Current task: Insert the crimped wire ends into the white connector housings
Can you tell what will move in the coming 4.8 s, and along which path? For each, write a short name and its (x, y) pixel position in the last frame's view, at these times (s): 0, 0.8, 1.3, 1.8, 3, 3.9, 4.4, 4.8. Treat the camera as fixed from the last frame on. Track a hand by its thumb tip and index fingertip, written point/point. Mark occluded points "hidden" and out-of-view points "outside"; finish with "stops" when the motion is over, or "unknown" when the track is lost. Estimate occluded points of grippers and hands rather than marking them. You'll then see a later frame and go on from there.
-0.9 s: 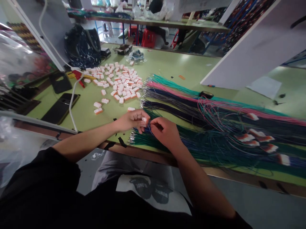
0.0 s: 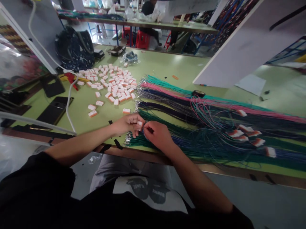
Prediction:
black crimped wire: hidden (161, 108) (151, 114) (147, 121) (144, 124) hidden hidden hidden
gray crimped wire: hidden hidden hidden hidden hidden (172, 102) (162, 101) (172, 107)
right hand: (145, 129)/(145, 133) (166, 107)/(164, 109) (155, 115)/(150, 114) (150, 122)/(147, 122) (145, 124)/(145, 128) (174, 103)/(172, 104) (167, 101)/(164, 101) (174, 104)/(171, 107)

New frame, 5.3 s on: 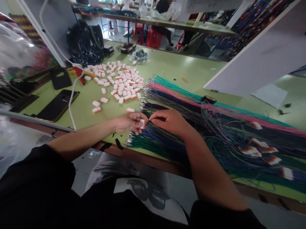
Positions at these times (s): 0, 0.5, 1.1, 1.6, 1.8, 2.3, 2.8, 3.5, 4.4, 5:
white connector housing: (143, 123) (142, 123) (143, 122) (143, 123) (142, 123) (144, 126) (144, 125) (143, 124) (148, 118) (149, 120)
gray crimped wire: (149, 120) (149, 121) (148, 122) (147, 122) (147, 122) (154, 128) (154, 128) (153, 128) hidden hidden
dark crimped wire: hidden hidden hidden hidden hidden (176, 98) (181, 101) (209, 98) (160, 118) (157, 121)
left hand: (145, 126)/(146, 122) (146, 125)/(146, 122) (147, 125)/(146, 122) (147, 125)/(145, 122) (147, 126)/(145, 124) (146, 128)/(146, 126) (146, 127)/(147, 125) (146, 127)/(146, 124) (152, 121)/(152, 117) (152, 123)/(153, 118)
right hand: (152, 120)/(149, 122) (152, 122)/(151, 126) (150, 123)/(151, 127) (148, 122)/(148, 126) (147, 123)/(149, 129) (178, 100)/(175, 100) (183, 101)/(181, 100) (205, 93)/(200, 91) (161, 117)/(158, 120) (160, 121)/(160, 126)

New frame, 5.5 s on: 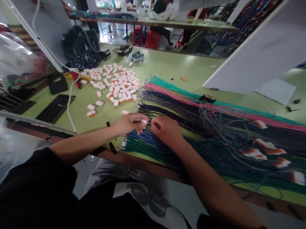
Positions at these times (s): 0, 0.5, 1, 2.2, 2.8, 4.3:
white connector housing: (144, 123) (146, 124) (146, 126) (138, 117) stops
pink crimped wire: hidden hidden hidden (218, 86) (157, 115) (149, 117)
left hand: (147, 126)/(149, 122) (148, 125)/(149, 122) (151, 128)/(149, 125) (145, 118)/(140, 116) (143, 120)/(142, 115) (142, 120)/(144, 116)
right hand: (153, 123)/(152, 129) (153, 123)/(152, 128) (153, 124)/(152, 129) (204, 82)/(194, 93) (158, 119)/(154, 117) (151, 116)/(149, 121)

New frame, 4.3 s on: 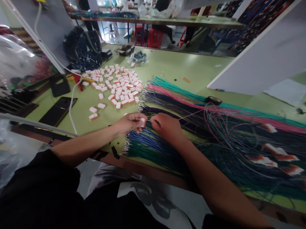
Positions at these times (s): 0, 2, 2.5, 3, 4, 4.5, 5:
teal crimped wire: hidden (188, 93) (198, 91) (224, 88) (152, 118) (152, 119) (150, 119)
right hand: (153, 120)/(152, 125) (190, 93)/(188, 95) (202, 89)/(200, 90) (220, 81)/(211, 85) (156, 117)/(154, 122) (155, 118)/(152, 121) (151, 119)/(149, 122)

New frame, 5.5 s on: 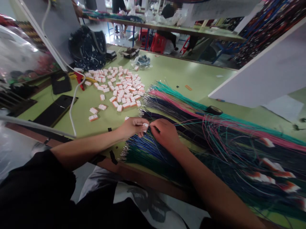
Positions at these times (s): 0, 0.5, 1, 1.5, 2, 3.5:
white connector housing: (145, 127) (146, 123) (170, 107) (200, 106) (203, 110) (200, 109)
black tape roll: (214, 111) (214, 111) (214, 111) (214, 111) hidden (190, 122)
left hand: (149, 128)/(149, 127) (148, 125)/(149, 122) (164, 112)/(167, 104) (193, 116)/(189, 124) (193, 123)/(194, 123) (185, 124)/(189, 121)
right hand: (151, 125)/(148, 128) (146, 129)/(150, 118) (170, 117)/(169, 125) (188, 122)/(187, 127) (196, 108)/(195, 112) (197, 123)/(191, 126)

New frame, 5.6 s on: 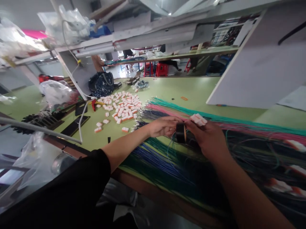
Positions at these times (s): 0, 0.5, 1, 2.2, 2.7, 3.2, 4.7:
white connector housing: (198, 120) (193, 121) (191, 117) (183, 105) hidden hidden hidden
black tape roll: (181, 132) (184, 132) (189, 130) hidden hidden (176, 99) (154, 121)
white connector housing: (98, 130) (98, 130) (98, 130) (98, 130) (98, 130) (98, 130) (107, 144)
left hand: (179, 125)/(181, 124) (185, 134)/(181, 129) (177, 125)/(180, 126) (180, 119)/(183, 116) unknown
right hand: (185, 122)/(190, 130) (183, 124)/(184, 128) (181, 124)/(183, 123) unknown

